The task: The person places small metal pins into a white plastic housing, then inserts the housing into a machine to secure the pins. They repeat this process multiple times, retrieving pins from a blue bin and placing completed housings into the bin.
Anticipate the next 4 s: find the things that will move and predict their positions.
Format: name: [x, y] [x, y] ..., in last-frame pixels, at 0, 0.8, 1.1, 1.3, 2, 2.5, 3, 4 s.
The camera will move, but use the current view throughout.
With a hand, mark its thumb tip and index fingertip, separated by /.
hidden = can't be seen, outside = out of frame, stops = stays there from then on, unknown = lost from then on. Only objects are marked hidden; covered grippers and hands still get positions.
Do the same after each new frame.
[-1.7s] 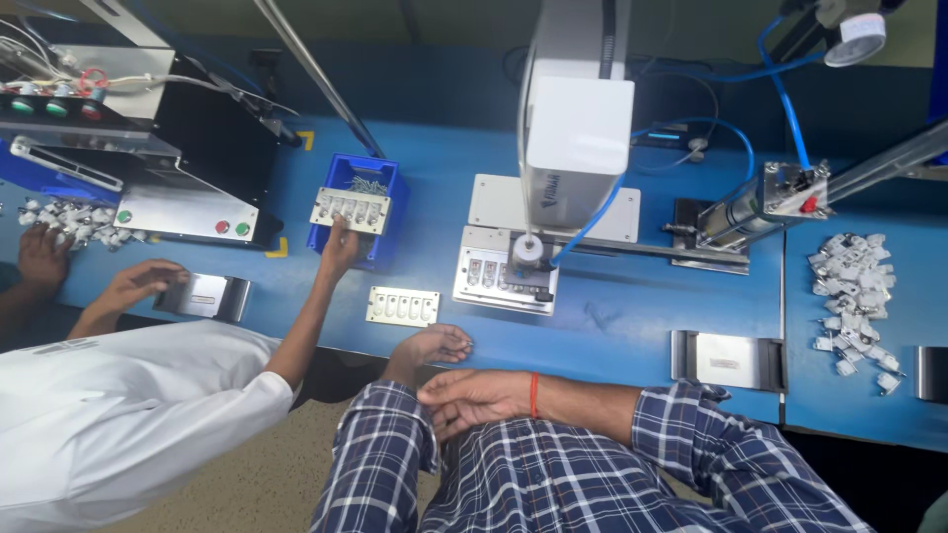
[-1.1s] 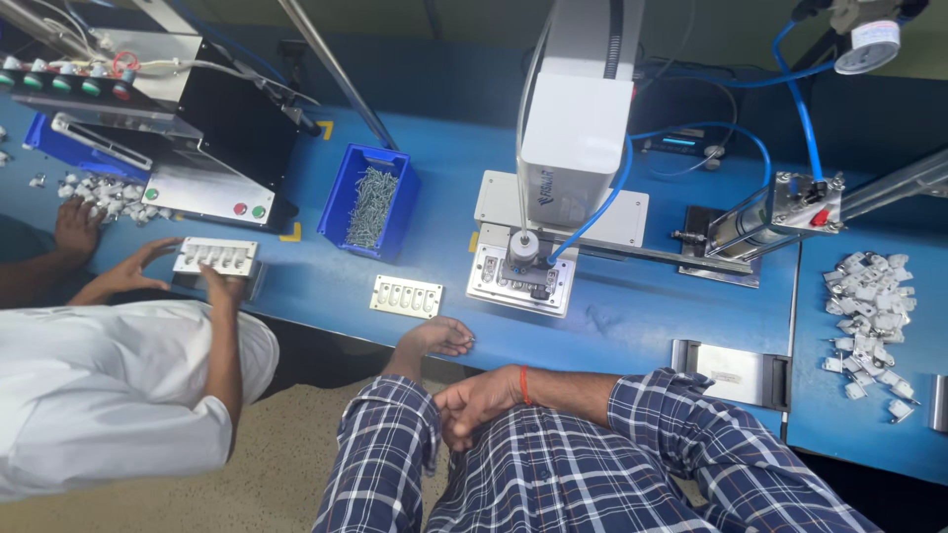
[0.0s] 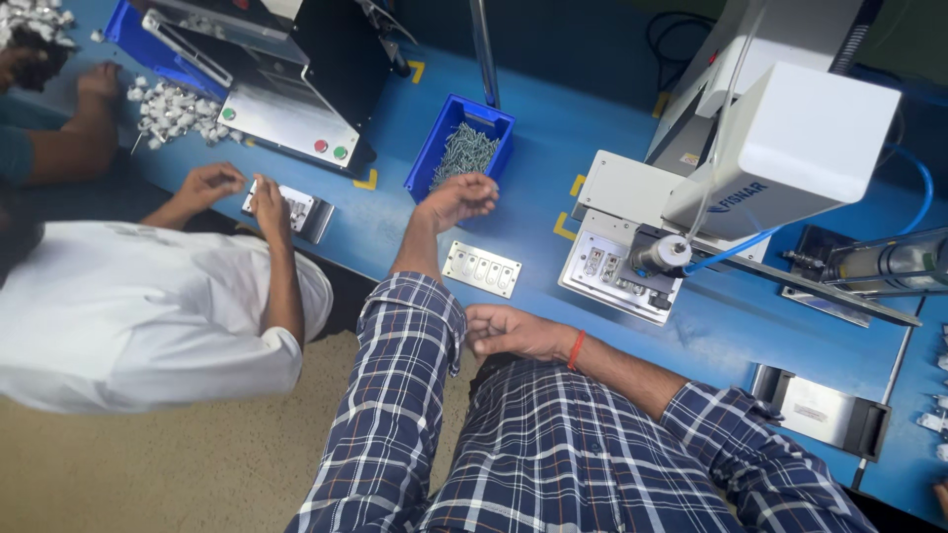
white five-slot fixture plate: [481, 269] [481, 269] [481, 269] [481, 269] [481, 269] [481, 269] [475, 268] [641, 321]
left hand: [502, 181]/[506, 180] [453, 137]/[452, 131] [456, 138]/[456, 135] [455, 140]/[455, 138] [453, 144]/[454, 140] [464, 160]/[462, 147] [461, 165]/[461, 155] [441, 137]/[442, 135]
right hand: [476, 347]/[454, 331] [436, 327]/[419, 291] [446, 313]/[431, 302] [448, 307]/[431, 293] [443, 311]/[431, 306] [479, 309]/[476, 294] [490, 311]/[476, 267] [657, 352]/[657, 322]

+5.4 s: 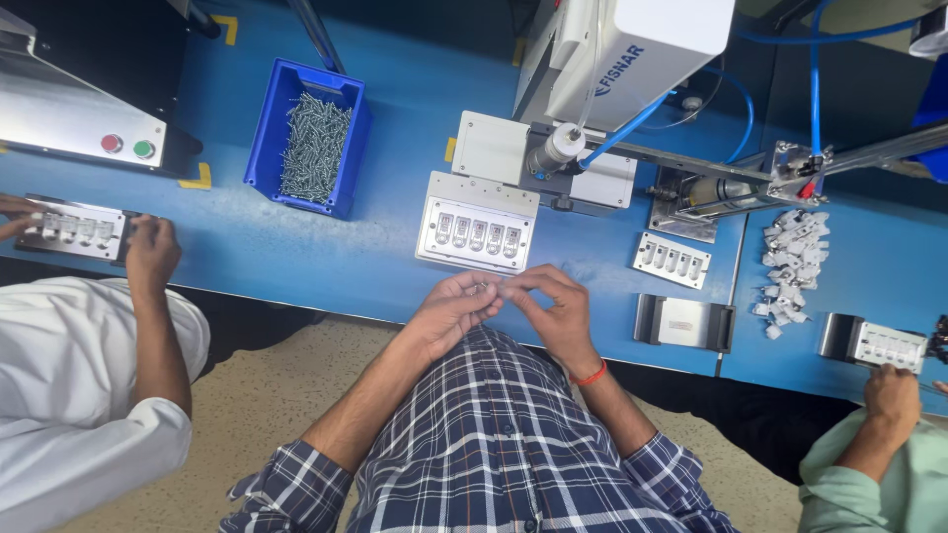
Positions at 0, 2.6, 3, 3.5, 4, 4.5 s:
handful of small metal pins: [483, 292] hidden [444, 287] [462, 286] [452, 286] [441, 284]
left hand: [491, 287]/[497, 280] [469, 254]/[475, 251] [457, 273]/[463, 268] [471, 279]/[478, 280] [462, 270]/[474, 267] [454, 271]/[470, 266]
right hand: [511, 289]/[511, 279] [519, 192]/[526, 185] [528, 229]/[530, 223] [497, 261]/[502, 249] [503, 258]/[505, 249] [503, 232]/[506, 224]

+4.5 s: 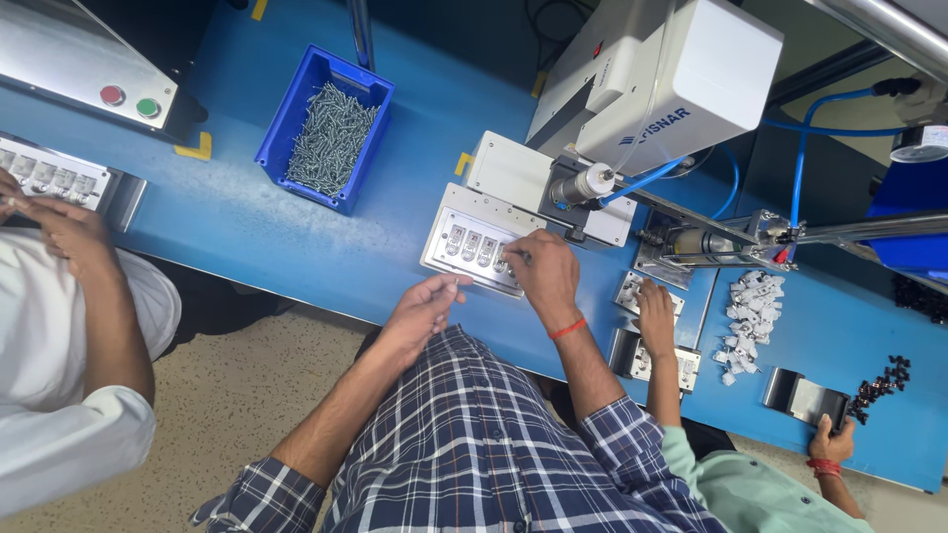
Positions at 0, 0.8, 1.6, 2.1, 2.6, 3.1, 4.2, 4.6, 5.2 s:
handful of small metal pins: [438, 298] [440, 293] [439, 293] [440, 291] [439, 288] [436, 291] [453, 278] [438, 276] [447, 268]
left hand: [454, 286]/[469, 283] [454, 290]/[467, 277] [450, 294]/[463, 271] [449, 292]/[461, 265] [447, 289]/[458, 262] [444, 291]/[457, 264] [453, 282]/[459, 277] stops
right hand: [506, 256]/[509, 249] [497, 254]/[499, 247] [491, 249]/[493, 239] [490, 247]/[493, 238] [493, 244]/[496, 234] [493, 245]/[496, 233] [469, 279]/[469, 271] [485, 245]/[486, 235] [459, 274]/[455, 254]

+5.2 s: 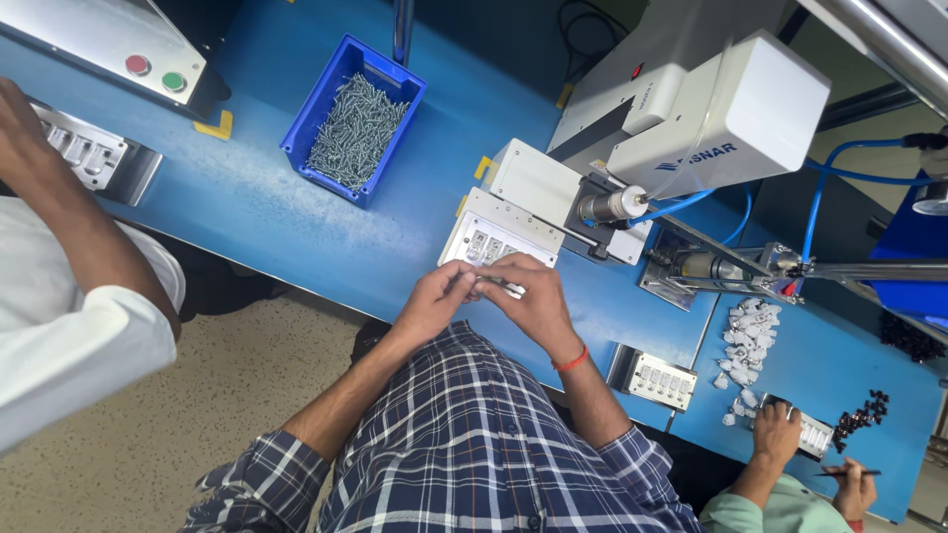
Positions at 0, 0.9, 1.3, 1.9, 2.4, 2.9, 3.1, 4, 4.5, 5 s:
five-slot fixture plate with white housings: [501, 255] [501, 255] [492, 253] [347, 132] [70, 142] stops
white five-slot fixture plate: [71, 148] [71, 148] [71, 148] [71, 148] [71, 148] [352, 256] [400, 268] [674, 342] stops
five-slot fixture plate with white housings: [662, 382] [662, 382] [662, 382] [662, 382] [662, 382] [662, 382] [662, 382] [662, 383] [508, 268] [496, 258]
left hand: [472, 277]/[481, 280] [444, 273]/[455, 269] [425, 282]/[435, 277] [360, 306]/[369, 296] [342, 311]/[350, 303] [393, 290]/[398, 285] [409, 290]/[413, 287] [443, 274]/[430, 254] [451, 262]/[442, 244] [455, 266]/[443, 245]
right hand: [483, 285]/[481, 266] [477, 244]/[485, 235] [486, 294]/[501, 229] [337, 170]/[354, 114] [383, 281]/[379, 262] [400, 299]/[395, 258] [447, 304]/[449, 265] [650, 400]/[659, 359] [512, 307]/[531, 253] [481, 293]/[505, 227]

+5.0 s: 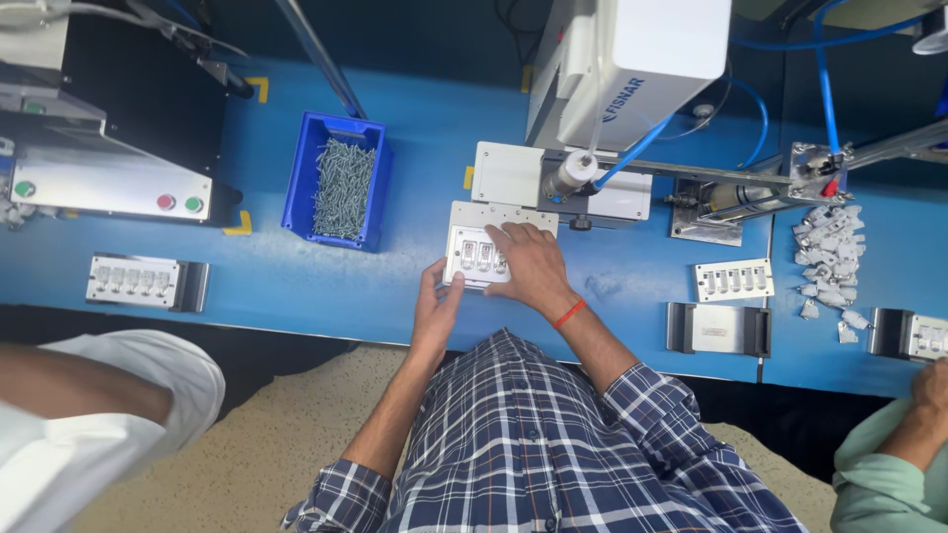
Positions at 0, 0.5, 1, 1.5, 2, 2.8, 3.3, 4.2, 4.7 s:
left hand: [460, 278]/[448, 261] [458, 276]/[442, 260] [440, 330]/[443, 321] [474, 342]/[475, 336] [398, 368]/[394, 361] [402, 391]/[403, 387] [402, 329]/[403, 325] [343, 201]/[333, 181] [311, 185]/[308, 175]
right hand: [491, 295]/[491, 226] [595, 174]/[605, 155] [629, 105]/[647, 67] [525, 202]/[538, 136] outside [631, 403]/[604, 394] [580, 371]/[579, 374] [561, 314]/[556, 329] [561, 313]/[558, 328]

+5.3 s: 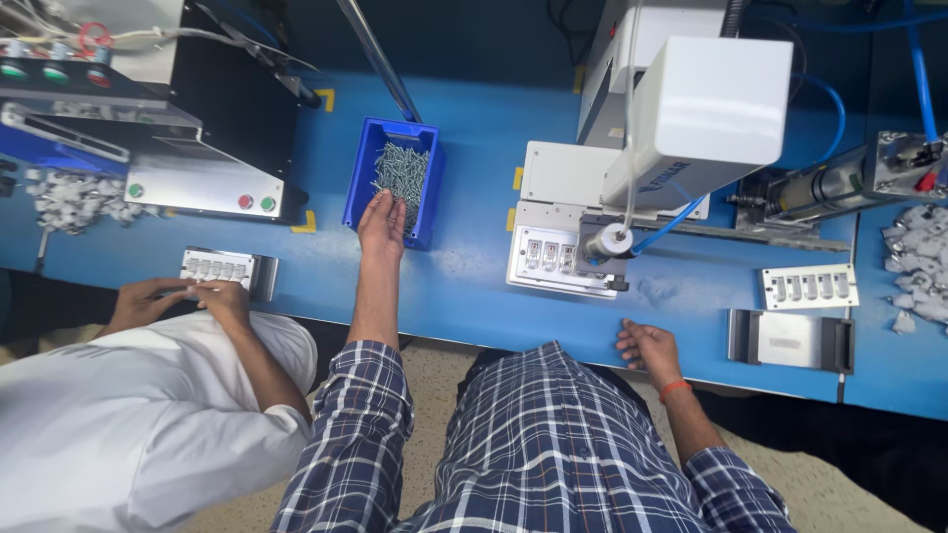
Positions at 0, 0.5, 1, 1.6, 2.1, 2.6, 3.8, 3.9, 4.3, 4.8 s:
handful of small metal pins: [385, 212] [404, 210] [475, 283] [555, 325] [546, 311] [538, 311] stops
left hand: [388, 183]/[385, 182] [402, 178]/[400, 174] [473, 270]/[475, 259] [564, 322]/[565, 321] [553, 307]/[565, 302] [542, 316]/[554, 308] stops
right hand: [624, 317]/[619, 334] [635, 316]/[625, 332] [625, 329]/[619, 331] [574, 332]/[574, 319] [642, 277]/[641, 276] [635, 268]/[650, 261] [641, 263]/[645, 259] [649, 262]/[653, 259] [656, 264]/[662, 255] [670, 262]/[667, 257]

